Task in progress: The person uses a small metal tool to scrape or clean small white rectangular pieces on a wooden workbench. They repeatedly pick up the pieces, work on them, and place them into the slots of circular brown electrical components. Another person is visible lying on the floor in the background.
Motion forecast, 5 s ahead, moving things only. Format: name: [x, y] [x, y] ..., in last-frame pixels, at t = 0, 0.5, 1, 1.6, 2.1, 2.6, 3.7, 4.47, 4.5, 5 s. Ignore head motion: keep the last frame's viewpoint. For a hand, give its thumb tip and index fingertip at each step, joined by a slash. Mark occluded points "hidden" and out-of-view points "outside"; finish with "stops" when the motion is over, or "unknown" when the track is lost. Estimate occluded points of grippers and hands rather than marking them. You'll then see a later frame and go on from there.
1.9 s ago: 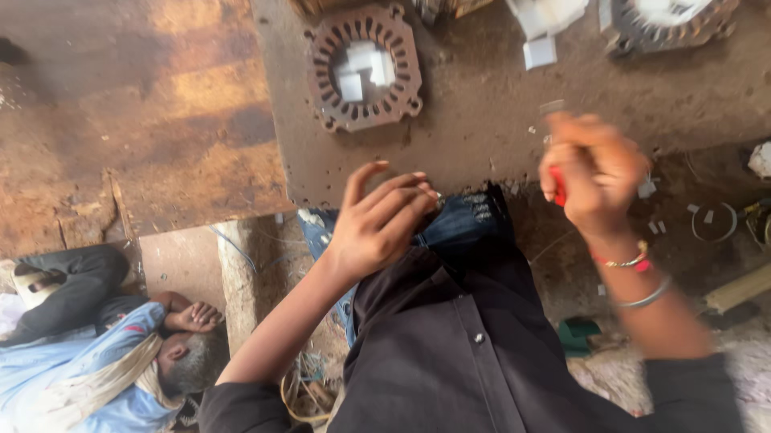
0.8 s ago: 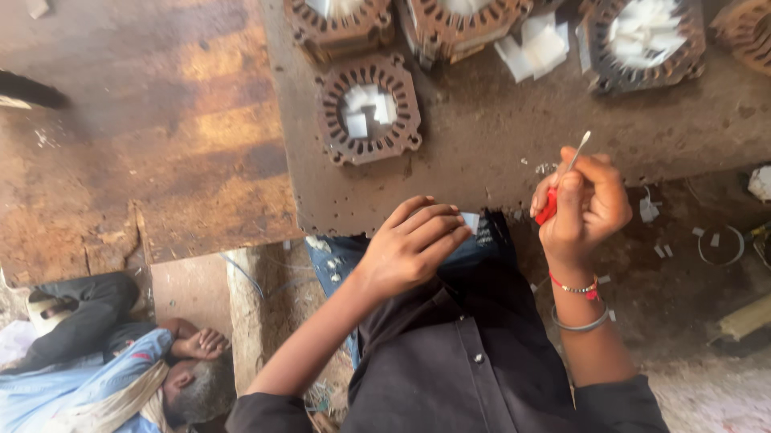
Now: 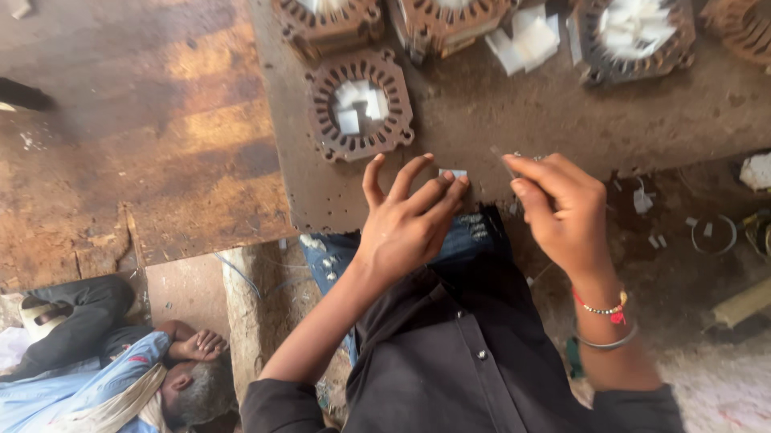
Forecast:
red-handled screwdriver: [520, 177] [488, 192] [490, 219] [503, 271] [499, 267] [492, 268] [488, 199] [487, 205] [500, 190] [552, 179]
small white insulation piece: [453, 178] [450, 184] [444, 180] [453, 179] [456, 181] [454, 185] [451, 179] [441, 191] [440, 195] hidden
left hand: [451, 214]/[461, 183] [445, 218]/[457, 188] [441, 204]/[455, 181] [447, 202]/[461, 183] [457, 195]/[454, 178] [448, 200]/[458, 183] [459, 224]/[454, 192] [443, 224]/[448, 190] [442, 222]/[448, 192] [419, 119]/[442, 98]
right hand: [520, 182]/[513, 162] [518, 209]/[481, 184] [508, 242]/[485, 226] [502, 267]/[496, 254] [488, 259]/[481, 247] [479, 260]/[476, 249] [514, 216]/[476, 187] [516, 202]/[487, 188] [520, 194]/[495, 181] [556, 163]/[546, 145]

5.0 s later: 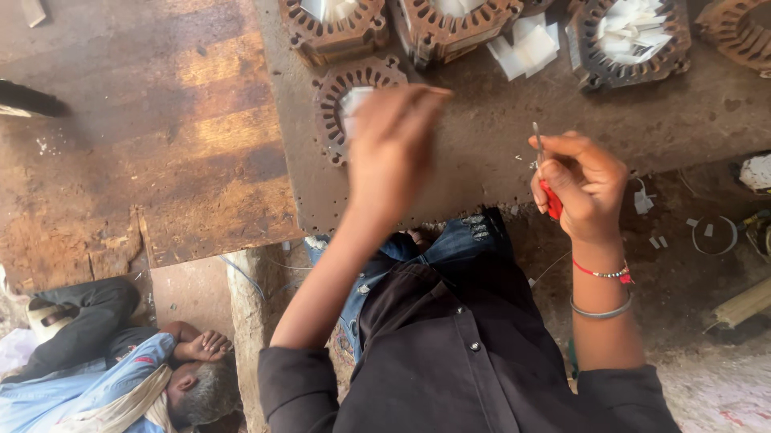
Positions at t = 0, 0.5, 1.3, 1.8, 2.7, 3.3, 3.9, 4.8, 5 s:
red-handled screwdriver: [545, 174] [551, 173] [553, 173] [552, 172] [555, 171] [510, 185] [484, 184] [503, 205] [502, 202]
small white insulation piece: hidden hidden [545, 64] [544, 54] [488, 71] [453, 181] [449, 179] [455, 195] [450, 201]
left hand: [417, 117]/[439, 97] [513, 79]/[558, 29] [532, 75]/[542, 47] [529, 60]/[537, 43] [491, 80]/[496, 63] [449, 218]/[465, 183] [437, 212]/[450, 183] [439, 210]/[453, 191] [450, 204]/[447, 184]
right hand: [548, 159]/[538, 142] [553, 160]/[542, 147] [553, 161]/[544, 152] [555, 159]/[546, 150] [560, 161]/[548, 154] [521, 193]/[500, 169] [506, 200]/[479, 177] [519, 216]/[496, 196] [515, 205]/[494, 185]

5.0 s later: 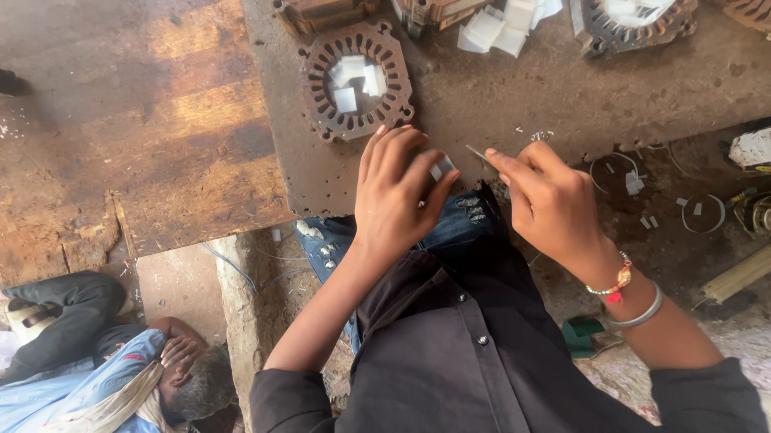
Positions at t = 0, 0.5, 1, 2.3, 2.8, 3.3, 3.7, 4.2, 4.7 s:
red-handled screwdriver: [496, 168] [473, 161] [474, 168] [558, 122] [556, 133] [560, 130] [559, 127] [511, 163] [488, 164]
small white insulation piece: [442, 168] [436, 160] [435, 156] [367, 75] hidden hidden hidden hidden hidden
small white insulation piece: hidden hidden hidden [482, 16] [489, 13] [478, 32] [473, 52] [455, 157] [446, 150]
left hand: [442, 172]/[439, 150] [440, 191]/[448, 168] [422, 193]/[440, 163] [384, 80]/[390, 49] [452, 70]/[476, 22] [449, 77]/[466, 43] [453, 124]/[467, 69] [449, 186]/[451, 156] [454, 187]/[453, 153]
right hand: [510, 172]/[488, 150] [497, 171]/[460, 149] [506, 175]/[468, 158] [568, 109]/[561, 89] [564, 117]/[551, 101] [566, 114]/[553, 101] [566, 113]/[551, 101] [514, 175]/[503, 148] [510, 178]/[481, 153]

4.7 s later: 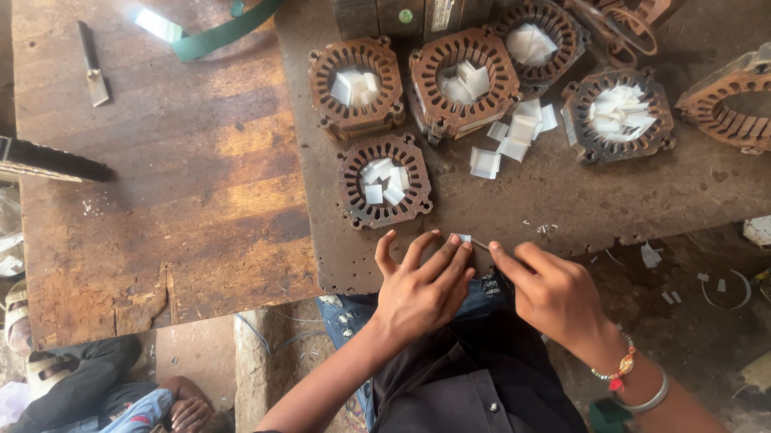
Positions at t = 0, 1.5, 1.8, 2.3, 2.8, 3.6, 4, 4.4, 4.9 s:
red-handled screwdriver: [499, 254] [517, 325] [500, 261] [485, 257] [491, 259] [550, 238] [524, 243] [499, 247] [501, 252]
small white insulation piece: [461, 242] [456, 248] [451, 248] [450, 249] [443, 250] hidden hidden hidden hidden
small white insulation piece: [484, 164] [484, 164] [484, 164] [484, 164] [484, 164] [474, 170] [471, 240] stops
left hand: [469, 273]/[467, 244] [443, 267]/[459, 243] [454, 279]/[461, 247] [442, 288]/[455, 254] [451, 283]/[449, 245] [488, 210]/[481, 174] [471, 269]/[473, 243] [477, 280]/[477, 243] [472, 274]/[472, 244]
right hand: [519, 267]/[493, 244] [507, 321]/[497, 300] [508, 270]/[493, 247] [505, 273]/[477, 249] [512, 255]/[490, 251] [555, 229]/[543, 220] [532, 252]/[515, 230] [525, 259]/[492, 238] [529, 266]/[495, 241]

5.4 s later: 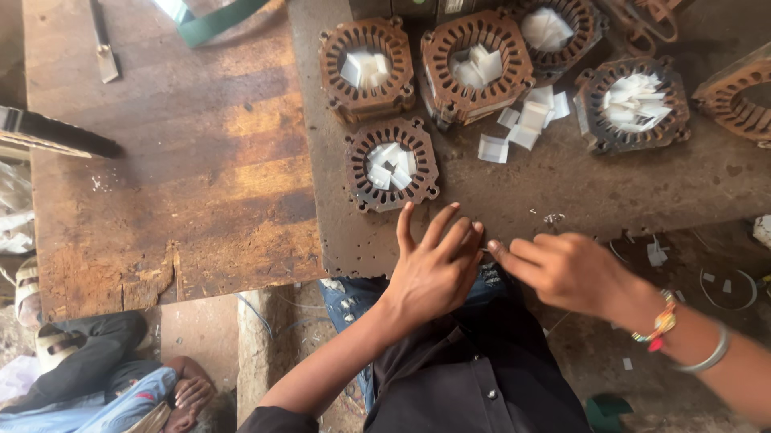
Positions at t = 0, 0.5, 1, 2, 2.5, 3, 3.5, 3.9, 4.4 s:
red-handled screwdriver: [504, 254] [525, 299] [512, 251] [495, 249] [553, 245] [548, 254] [509, 240] [506, 240] [520, 296]
small white insulation piece: [475, 241] [463, 235] [460, 225] [462, 232] hidden hidden hidden hidden hidden
small white insulation piece: [493, 149] [493, 149] [493, 149] [493, 149] [493, 149] [489, 166] [473, 232] [472, 231] [464, 241]
left hand: [480, 256]/[477, 224] [456, 256]/[470, 234] [452, 263]/[479, 231] [454, 269]/[468, 236] [397, 203]/[407, 194] [492, 206]/[487, 174] [469, 267]/[485, 240] [466, 258]/[476, 232] [449, 253]/[462, 237]
right hand: [523, 262]/[497, 246] [530, 309]/[523, 288] [525, 264]/[497, 231] [512, 256]/[486, 239] [554, 232]/[544, 221] [552, 240]/[545, 228] [523, 252]/[496, 230] [525, 252]/[503, 235] [532, 294]/[510, 283]

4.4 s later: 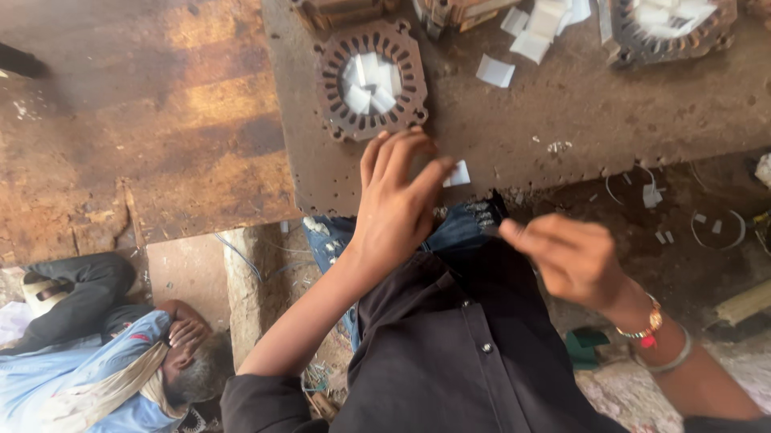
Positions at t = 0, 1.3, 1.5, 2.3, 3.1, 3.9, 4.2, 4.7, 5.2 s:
red-handled screwdriver: [514, 236] [477, 193] [505, 170] [560, 147] [495, 175] [487, 194] [554, 168] [566, 164] [568, 163]
small white insulation piece: [455, 174] [443, 173] [442, 189] hidden hidden hidden hidden hidden hidden
small white insulation piece: [495, 71] [495, 71] [495, 71] [467, 104] [456, 174] [443, 178] [440, 179] [458, 173] [458, 169]
left hand: [438, 190]/[452, 172] [432, 210]/[444, 170] [431, 212]/[444, 186] [439, 105]/[466, 97] [443, 203]/[464, 179] [446, 204]/[454, 171] [454, 193]/[454, 171] [455, 191]/[453, 164] [472, 185]/[461, 168]
right hand: [527, 234]/[504, 222] [496, 196]/[480, 187] [524, 167]/[495, 159] [563, 136]/[555, 115] [509, 186]/[481, 159] [517, 203]/[479, 181] [546, 162]/[528, 149] [570, 150]/[566, 128] [576, 148]/[557, 129]

